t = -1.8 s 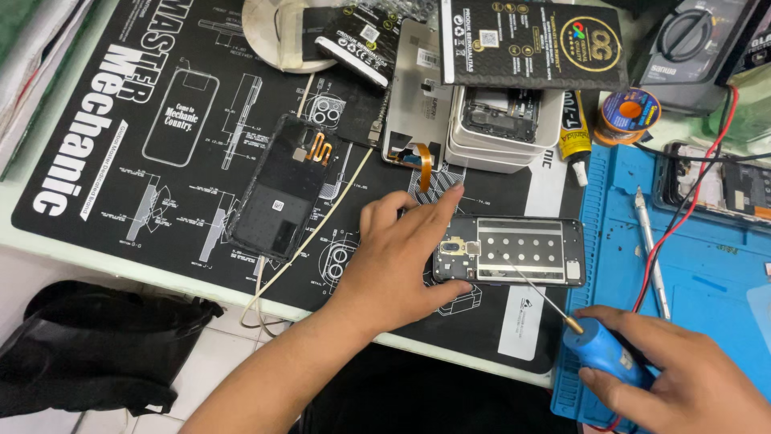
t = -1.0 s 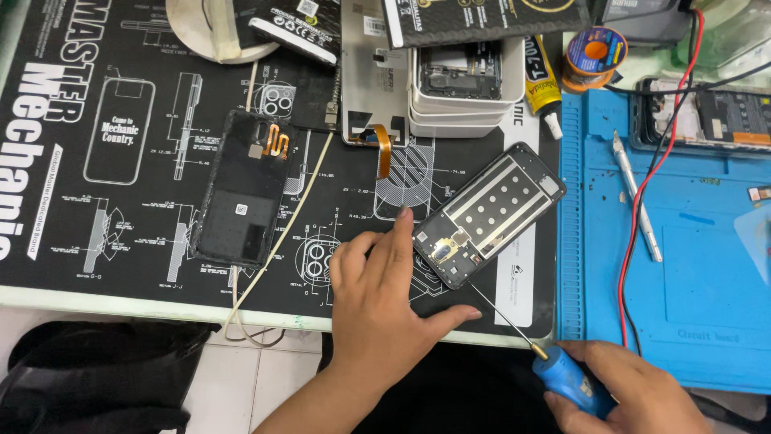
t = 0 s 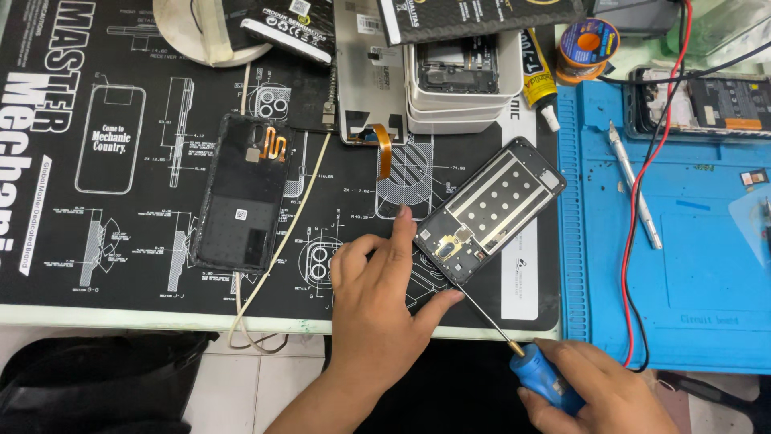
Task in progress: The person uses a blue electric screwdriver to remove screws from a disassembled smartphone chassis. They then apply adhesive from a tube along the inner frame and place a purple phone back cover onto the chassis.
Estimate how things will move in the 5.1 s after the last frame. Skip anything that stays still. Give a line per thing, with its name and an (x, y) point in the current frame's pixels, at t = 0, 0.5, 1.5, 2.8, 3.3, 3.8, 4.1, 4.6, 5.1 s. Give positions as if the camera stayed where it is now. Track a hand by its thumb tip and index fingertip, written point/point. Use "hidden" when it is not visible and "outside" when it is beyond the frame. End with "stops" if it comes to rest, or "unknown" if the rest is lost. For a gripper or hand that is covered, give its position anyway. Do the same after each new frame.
blue electric screwdriver: (537, 373) (529, 371) (518, 374) (519, 371) (522, 372) (521, 373) (518, 372) stops
left hand: (457, 297)/(402, 210) (470, 308)/(402, 212) (437, 287)/(395, 210) (447, 289)/(398, 211) stops
right hand: (530, 399)/(541, 351) (521, 397)/(535, 351) (509, 398)/(523, 357) (513, 395)/(525, 354) (519, 395)/(532, 357) (512, 396)/(525, 355) (508, 394)/(523, 349) (501, 392)/(514, 349) (503, 395)/(516, 352)

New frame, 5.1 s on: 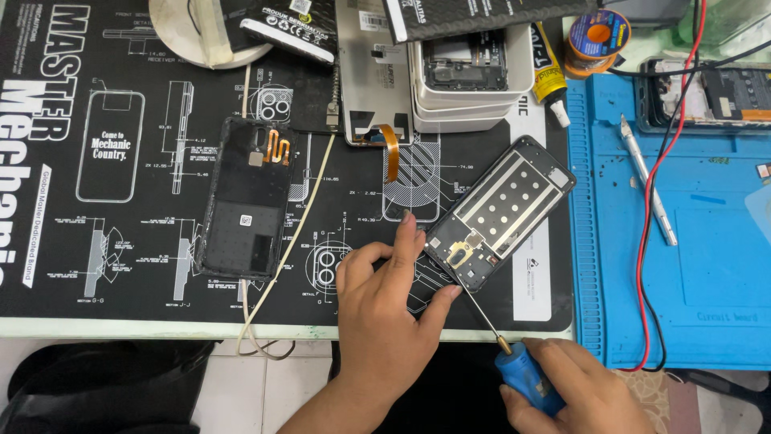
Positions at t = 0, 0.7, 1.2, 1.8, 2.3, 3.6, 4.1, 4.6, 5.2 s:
blue electric screwdriver: (522, 371) (525, 371) (518, 359) (514, 362) (523, 366) (522, 360) (515, 362) (513, 362) (547, 353)
left hand: (454, 291)/(408, 217) (454, 294)/(406, 217) (452, 303)/(404, 220) (468, 311)/(407, 229) (458, 297)/(402, 223) (445, 292)/(405, 219) (447, 295)/(405, 221) (446, 294)/(406, 219) (454, 316)/(425, 245)
right hand: (513, 395)/(525, 351) (517, 393)/(528, 354) (514, 370)/(527, 335) (527, 355)/(526, 342) (514, 380)/(524, 337) (513, 381)/(528, 333) (505, 382)/(521, 332) (502, 383)/(517, 331) (544, 385)/(530, 328)

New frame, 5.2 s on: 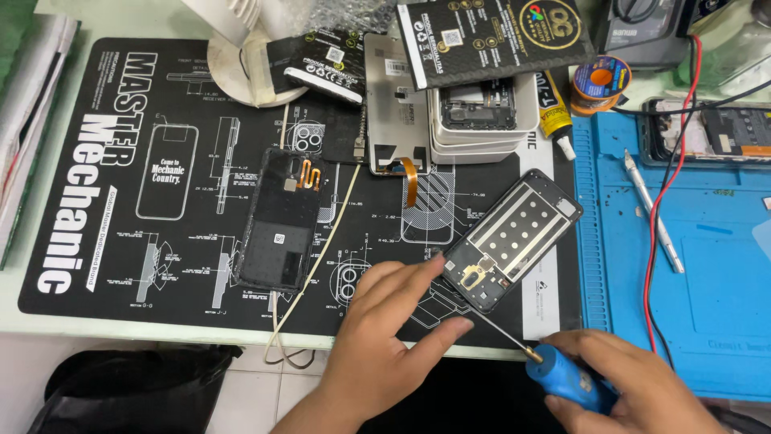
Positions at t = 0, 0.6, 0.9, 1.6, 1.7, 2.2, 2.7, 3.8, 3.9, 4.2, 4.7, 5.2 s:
blue electric screwdriver: (559, 374) (631, 399) (659, 392) (687, 389) (698, 383) (727, 368) (712, 358) (697, 380) (688, 381) outside outside outside
smartphone chassis with dotted silver plate: (510, 240) (526, 247) stops
left hand: (462, 326)/(436, 260) (557, 415)/(548, 393) (592, 421)/(579, 396) (651, 406)/(637, 379) (664, 394)/(652, 368) (748, 372)/(766, 351) (701, 367)/(714, 342) (668, 392)/(635, 380) (676, 395)/(643, 378) (596, 243)/(591, 232) (628, 201)/(676, 182) (695, 172)/(733, 155)
right hand: (556, 406)/(542, 348) (633, 433)/(608, 394) (669, 432)/(640, 393) (680, 424)/(661, 384) (693, 421)/(669, 382) (719, 406)/(687, 364) (704, 397)/(678, 360) (689, 413)/(666, 377) (688, 417)/(665, 382) outside outside outside

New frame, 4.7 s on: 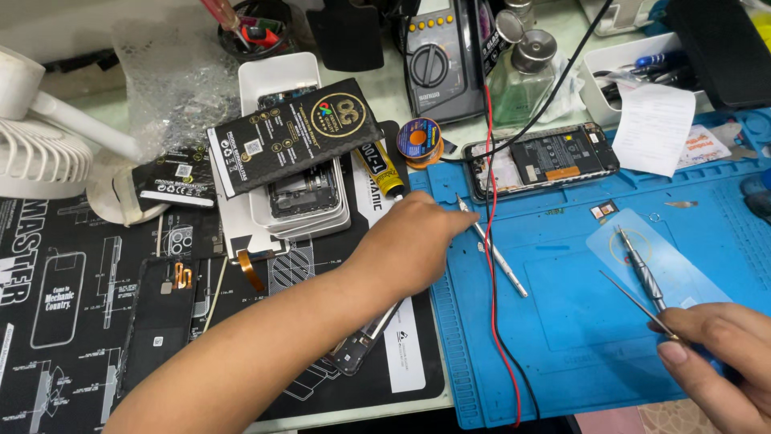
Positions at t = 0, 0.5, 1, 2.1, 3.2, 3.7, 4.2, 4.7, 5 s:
blue electric screwdriver: (700, 358) (692, 364) (513, 386) (440, 425) (426, 429) (433, 424) (494, 387) (473, 348) (514, 357)
smartphone chassis with dotted silver plate: (369, 328) (369, 328) (369, 328) (342, 304) (350, 302) (346, 303) (350, 301) (367, 296) (373, 291)
left hand: (435, 244)/(473, 217) (452, 215)/(473, 196) (327, 397)/(262, 306) (311, 384)/(262, 324) (319, 382)/(270, 324) (323, 384)/(256, 322) (323, 396)/(279, 325) (380, 391)/(345, 328) (381, 360)/(361, 320)
right hand: (661, 348)/(659, 325) (668, 341)/(651, 321) (511, 420)/(496, 361) outside/(444, 400) outside/(432, 398) outside/(436, 395) (477, 423)/(469, 360) (445, 366)/(446, 313) (492, 372)/(489, 322)

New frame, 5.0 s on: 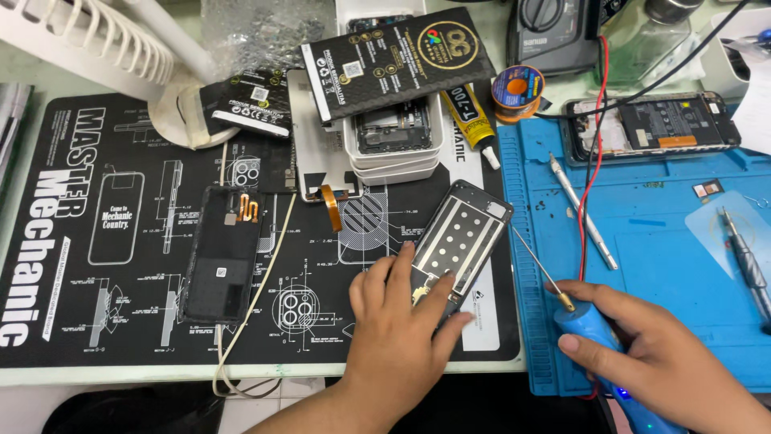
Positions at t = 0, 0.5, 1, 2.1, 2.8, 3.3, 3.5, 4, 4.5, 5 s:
blue electric screwdriver: (590, 333) (662, 358) (648, 358) (629, 357) (600, 356) (589, 359) (585, 365) (558, 399) (538, 407) (524, 408)
smartphone chassis with dotted silver plate: (455, 251) (455, 252) (462, 266) (441, 276) (419, 267) (412, 263) stops
left hand: (468, 321)/(448, 279) (584, 216)/(549, 216) (495, 267)/(484, 204) (408, 318)/(477, 270) (460, 336)/(416, 248) (477, 319)/(415, 237) (476, 317)/(413, 238) (469, 329)/(413, 238) (469, 336)/(410, 243) (467, 338)/(408, 245)
right hand: (567, 346)/(559, 297) (644, 367)/(634, 317) (632, 373)/(616, 319) (629, 385)/(591, 318) (606, 386)/(590, 326) (595, 388)/(585, 335) (589, 390)/(582, 334) (544, 419)/(556, 365) (527, 418)/(544, 369) (513, 424)/(525, 372)

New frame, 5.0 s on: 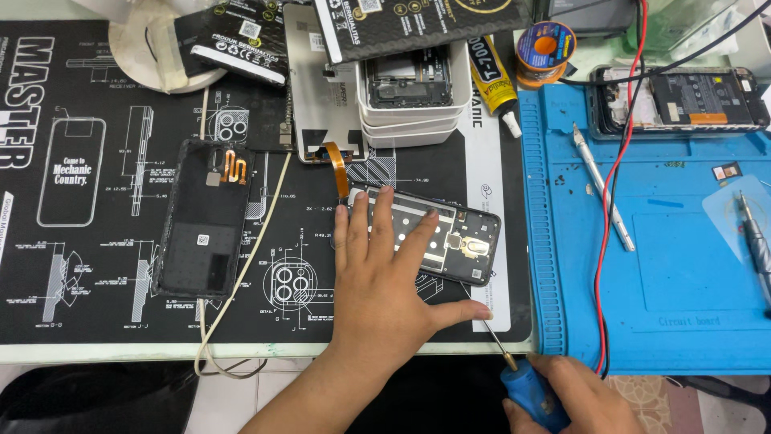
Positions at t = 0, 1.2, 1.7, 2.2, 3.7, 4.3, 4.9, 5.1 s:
blue electric screwdriver: (526, 387) (517, 382) (508, 387) (513, 384) (507, 384) (575, 377) (668, 325) (675, 322)
left hand: (488, 319)/(428, 216) (486, 326)/(431, 216) (488, 325)/(431, 212) (485, 329)/(431, 216) (486, 331)/(433, 218) (490, 331)/(480, 262) (591, 327)/(577, 323) (597, 321)/(588, 315)
right hand: (514, 402)/(528, 351) (503, 398)/(524, 354) (496, 402)/(520, 362) (496, 397)/(524, 358) (492, 399)/(511, 345) (574, 405)/(547, 344) (641, 337)/(632, 322) (650, 331)/(649, 322)

